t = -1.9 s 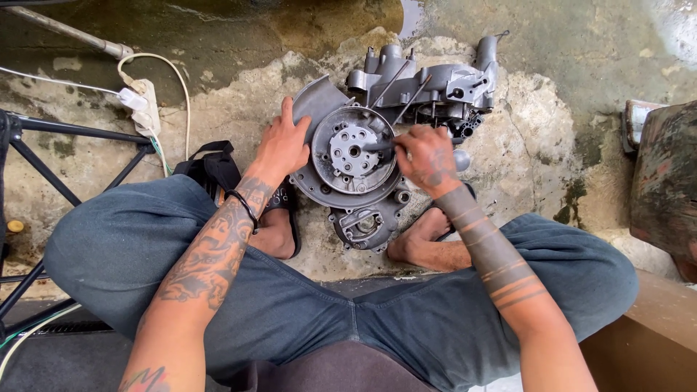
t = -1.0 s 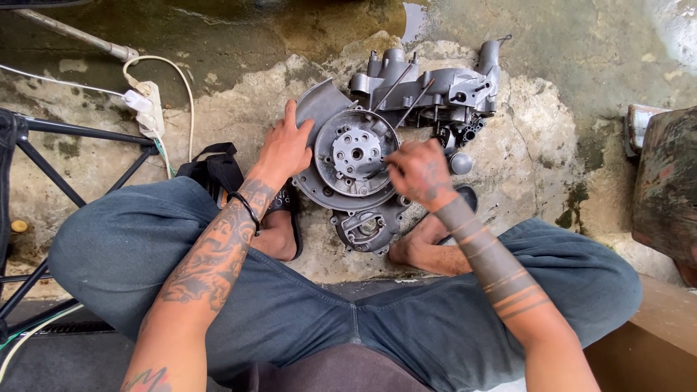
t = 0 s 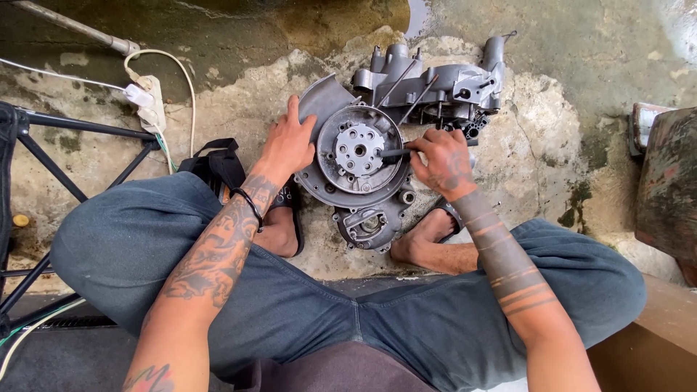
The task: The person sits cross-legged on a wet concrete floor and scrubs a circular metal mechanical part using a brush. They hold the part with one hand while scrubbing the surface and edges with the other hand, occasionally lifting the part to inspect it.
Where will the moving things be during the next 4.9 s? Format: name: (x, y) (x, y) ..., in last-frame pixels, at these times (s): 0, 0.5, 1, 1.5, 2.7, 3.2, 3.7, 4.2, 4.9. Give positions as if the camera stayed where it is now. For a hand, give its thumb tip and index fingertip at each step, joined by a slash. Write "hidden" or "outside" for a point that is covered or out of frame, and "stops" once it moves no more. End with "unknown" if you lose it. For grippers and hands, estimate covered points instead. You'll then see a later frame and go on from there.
small black scrub brush: (400, 152) (380, 164) (390, 148) (397, 143) (391, 142) (367, 158) (363, 152) (384, 126) (372, 131)
right hand: (412, 156)/(412, 151) (390, 167)/(390, 163) (401, 153)/(401, 150) (408, 148)/(408, 144) (401, 147)/(401, 144) (377, 164)/(377, 161) (373, 158)/(373, 153) (394, 134)/(393, 126) (381, 139)/(380, 134)

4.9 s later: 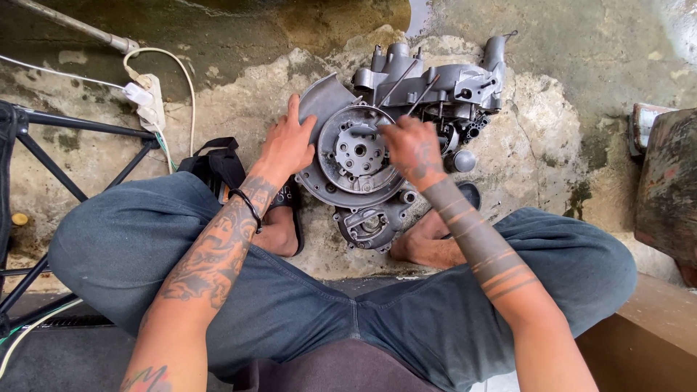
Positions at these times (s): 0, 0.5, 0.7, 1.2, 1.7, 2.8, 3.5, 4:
small black scrub brush: (374, 130) (380, 123) (351, 144) (374, 126) (371, 130) (381, 138) (387, 149) (388, 152)
right hand: (382, 138)/(381, 133) (389, 132)/(388, 126) (363, 150)/(361, 146) (384, 132)/(382, 126) (378, 140)/(377, 136) (386, 149)/(385, 141) (394, 156)/(394, 149) (395, 158)/(395, 151)

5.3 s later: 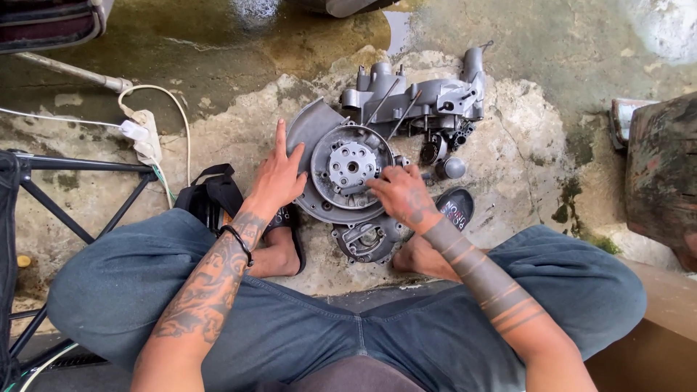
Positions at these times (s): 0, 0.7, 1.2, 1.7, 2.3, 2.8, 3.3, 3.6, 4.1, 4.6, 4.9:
small black scrub brush: (362, 187) (362, 188) (362, 187) (377, 176) (370, 186) (378, 190) (389, 193) (399, 194) (417, 192) (390, 206) (382, 205)
round grey engine casing half: (344, 180) (345, 181) (343, 180) (341, 181) (336, 181) (343, 182) (345, 187) (347, 185) (360, 189) stops
left hand: (304, 175)/(301, 148) (304, 178)/(301, 149) (303, 177)/(300, 148) (302, 169)/(301, 146) (302, 158)/(297, 136) (311, 179)/(305, 151) (309, 178)/(301, 148) (310, 158)/(293, 121) (329, 162)/(321, 128) (332, 168)/(321, 140) (335, 188)/(330, 150)
right hand: (372, 190)/(370, 187) (368, 190)/(365, 186) (370, 189)/(368, 185) (385, 179)/(385, 174) (381, 194)/(377, 177) (390, 210)/(384, 193) (403, 208)/(396, 190) (411, 213)/(405, 196) (425, 208)/(424, 193) (405, 225)/(398, 208) (398, 226)/(395, 206)

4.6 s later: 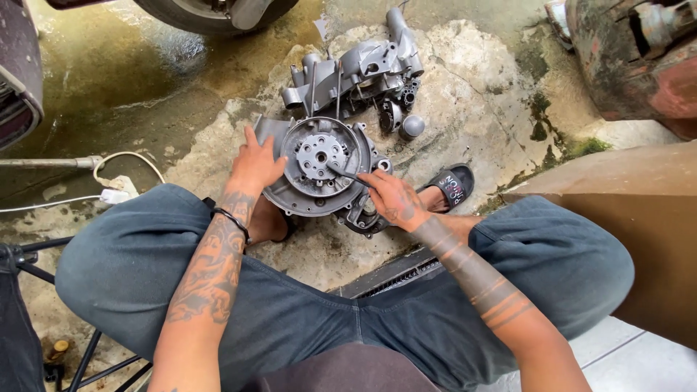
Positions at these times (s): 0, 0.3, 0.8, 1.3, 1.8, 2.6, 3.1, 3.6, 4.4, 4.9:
small black scrub brush: (351, 175) (347, 178) (352, 163) (350, 171) (347, 161) (347, 173) (337, 180) (329, 185) (312, 158) (312, 153)
left hand: (286, 160)/(269, 140) (290, 176)/(274, 143) (287, 197)/(287, 172) (285, 178)/(276, 157) (278, 183)/(274, 161) (280, 175)/(276, 156) (246, 164)/(242, 138) (260, 143)/(254, 122) (254, 144)/(249, 146) (252, 145)/(248, 149)
right hand: (371, 188)/(359, 174) (370, 193)/(360, 175) (367, 179)/(359, 173) (369, 181)/(359, 172) (367, 174)/(359, 166) (368, 187)/(359, 175) (352, 205)/(347, 190) (345, 214)/(334, 191) (324, 185)/(314, 165) (326, 181)/(318, 158)

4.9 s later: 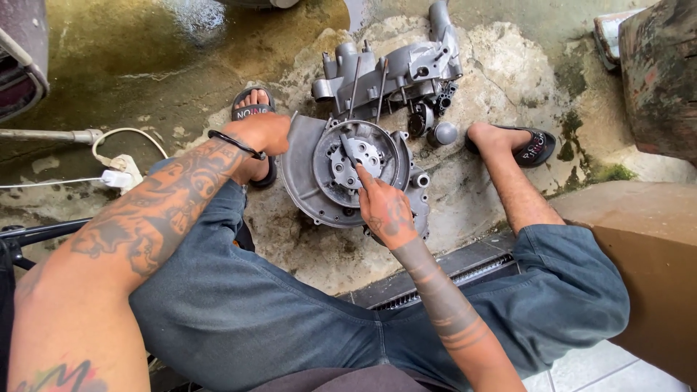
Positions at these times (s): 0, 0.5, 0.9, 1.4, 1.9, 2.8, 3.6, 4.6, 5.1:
small black scrub brush: (353, 159) (353, 167) (357, 181) (354, 184) (354, 189) (367, 196) (357, 173) (381, 194) (384, 193)
left hand: (283, 141)/(277, 143) (284, 137)/(281, 137) (283, 135)/(284, 120) (283, 136)/(284, 120) (286, 133)/(279, 133) (280, 133)/(274, 134) (285, 136)/(281, 130) stops
right hand: (365, 191)/(358, 165) (361, 200)/(355, 175) (367, 212)/(360, 189) (369, 215)/(357, 191) (366, 223)/(357, 199) (377, 228)/(370, 205) (367, 203)/(361, 182) (391, 224)/(384, 201) (395, 225)/(388, 201)

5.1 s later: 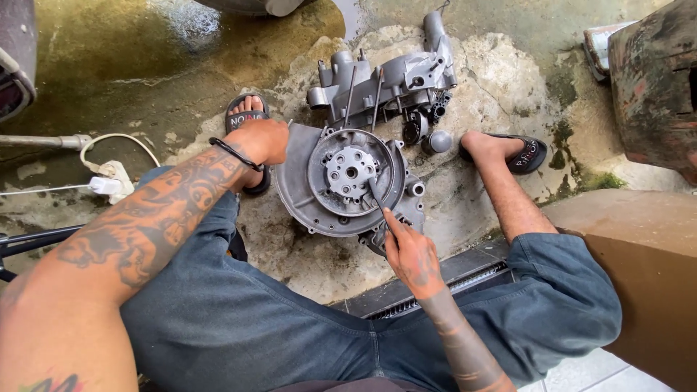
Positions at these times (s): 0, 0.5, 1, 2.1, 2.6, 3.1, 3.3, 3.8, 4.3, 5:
small black scrub brush: (380, 203) (380, 201) (377, 192) (448, 211) (456, 219) (530, 222) (571, 188) (543, 38) (541, 86) (493, 89)
perforated metal disc with shaft: (351, 172) (351, 172) (351, 172) (351, 172) (354, 172) (381, 138) (405, 113) (402, 102) (431, 129) (428, 124)
left hand: (280, 144)/(278, 134) (278, 145)/(277, 134) (278, 142)/(277, 133) (330, 185)/(369, 157) (329, 182)/(374, 164) (381, 189)/(397, 116) (427, 143)/(418, 70) (385, 81)/(444, 68) (402, 89)/(483, 91) (400, 82)/(467, 82)
right hand: (391, 234)/(384, 211) (389, 232)/(383, 211) (384, 226)/(379, 202) (450, 244)/(457, 221) (457, 251)/(463, 228) (519, 246)/(528, 211) (562, 225)/(559, 181) (593, 46)/(519, 83) (560, 87)/(578, 107) (483, 85)/(531, 84)

